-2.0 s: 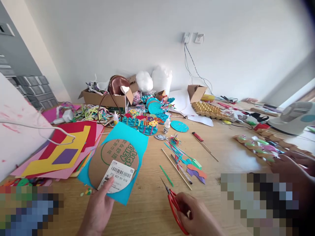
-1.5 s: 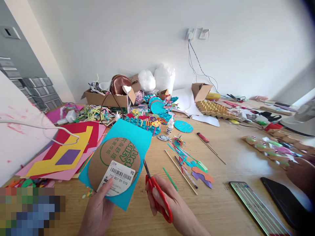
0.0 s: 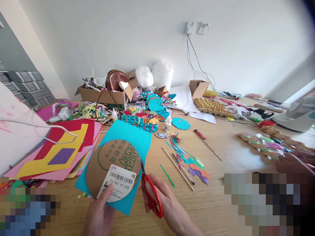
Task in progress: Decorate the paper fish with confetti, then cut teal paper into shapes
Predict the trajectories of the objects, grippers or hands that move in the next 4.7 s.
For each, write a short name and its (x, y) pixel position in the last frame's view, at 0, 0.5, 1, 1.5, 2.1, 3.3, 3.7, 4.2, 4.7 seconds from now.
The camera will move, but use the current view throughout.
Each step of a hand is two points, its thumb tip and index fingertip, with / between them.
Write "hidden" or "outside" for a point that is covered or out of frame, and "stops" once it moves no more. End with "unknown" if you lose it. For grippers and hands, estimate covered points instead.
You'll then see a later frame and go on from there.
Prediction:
red-handled scissors: (150, 190) (152, 187) (154, 189) (154, 190) (156, 191) (157, 195) (154, 193) (155, 198) (158, 197)
round cardboard piece with label: (114, 170) (118, 173) (119, 173) (118, 174) (120, 177) (118, 180) (118, 179) (117, 179) (119, 180)
teal paper sheet: (118, 164) (122, 166) (123, 166) (123, 168) (125, 170) (123, 173) (124, 171) (123, 172) (125, 173)
left hand: (114, 181)/(105, 169) (118, 183)/(111, 170) (119, 185)/(111, 171) (119, 187)/(110, 173) (120, 190)/(110, 175) (118, 194)/(110, 178) (117, 193)/(108, 176) (116, 193)/(108, 177) (119, 196)/(111, 178)
right hand: (145, 180)/(145, 194) (146, 177)/(148, 192) (148, 180)/(151, 193) (149, 180)/(151, 195) (149, 180)/(154, 195) (150, 186)/(155, 201) stops

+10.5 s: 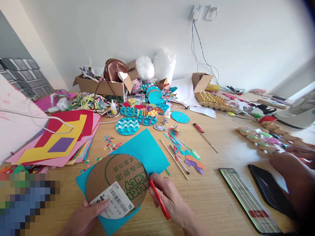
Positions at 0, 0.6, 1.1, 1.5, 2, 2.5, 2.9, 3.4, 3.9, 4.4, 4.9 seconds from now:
round cardboard piece with label: (116, 186) (115, 186) (116, 188) (115, 188) (114, 190) (115, 191) (115, 192) (115, 195) stops
teal paper sheet: (123, 177) (122, 178) (123, 180) (123, 182) (120, 183) (121, 186) (121, 186) (120, 189) (118, 190) stops
left hand: (111, 198)/(112, 180) (108, 198)/(114, 179) (108, 200)/(113, 179) (106, 200)/(112, 184) (105, 200)/(110, 189) (106, 202)/(111, 188) (105, 202)/(109, 190) (106, 206)/(109, 195) (104, 204)/(108, 189) (102, 208)/(111, 183) (100, 208)/(112, 196)
right hand: (148, 184)/(154, 196) (149, 186)/(157, 196) (149, 186)/(156, 197) (149, 187)/(158, 196) (149, 189)/(155, 198) (149, 190)/(157, 198) (149, 191)/(156, 199) (148, 192)/(157, 199) (148, 192)/(157, 199) (147, 194)/(156, 197) (149, 192)/(156, 197)

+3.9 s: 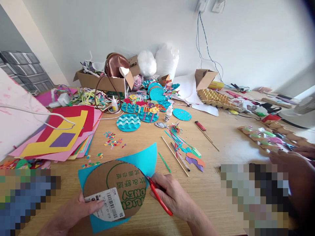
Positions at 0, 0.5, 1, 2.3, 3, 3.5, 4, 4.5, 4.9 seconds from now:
round cardboard piece with label: (115, 190) (115, 192) (115, 190) (116, 194) (116, 196) (119, 199) (122, 196) (125, 192) (125, 190)
teal paper sheet: (119, 185) (119, 188) (118, 187) (118, 191) (119, 194) (120, 197) (122, 193) (124, 190) (124, 188)
left hand: (105, 199)/(110, 184) (104, 202)/(112, 178) (101, 202)/(113, 190) (102, 204)/(114, 198) (102, 207)/(112, 202) (101, 211)/(114, 197) (101, 213)/(115, 200) (102, 210)/(118, 195) (106, 204)/(119, 191)

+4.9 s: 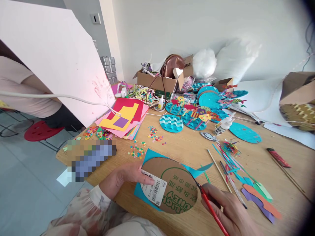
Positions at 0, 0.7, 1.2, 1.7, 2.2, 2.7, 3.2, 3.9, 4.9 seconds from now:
red-handled scissors: (210, 206) (208, 204) (207, 207) (208, 206) (207, 206) (207, 209) (206, 210) (208, 213) (203, 179)
round cardboard piece with label: (169, 184) (165, 182) (161, 182) (162, 183) (162, 183) (164, 187) (164, 187) (166, 191) (172, 188)
teal paper sheet: (168, 182) (165, 180) (162, 180) (162, 182) (162, 182) (164, 185) (164, 185) (166, 188) (167, 183)
left hand: (154, 186)/(161, 181) (153, 179)/(160, 171) (151, 179)/(157, 173) (152, 180)/(158, 177) (152, 179)/(158, 176) (154, 183)/(159, 180) (154, 183)/(159, 179) (155, 188)/(160, 179) (164, 184)/(170, 176)
right hand: (200, 198)/(204, 208) (200, 195)/(208, 207) (200, 199)/(203, 205) (199, 197)/(204, 204) (200, 199)/(205, 206) (198, 201)/(200, 204) (198, 202)/(201, 206) (198, 203)/(202, 208) (196, 191)/(200, 181)

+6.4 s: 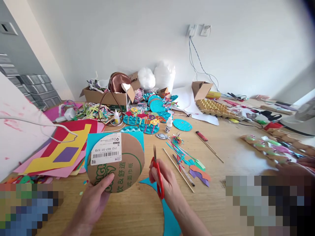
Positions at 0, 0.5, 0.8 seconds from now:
red-handled scissors: (157, 173) (155, 185) (155, 185)
right hand: (150, 167)/(151, 175) (147, 176)/(150, 189) (148, 175)/(148, 188)

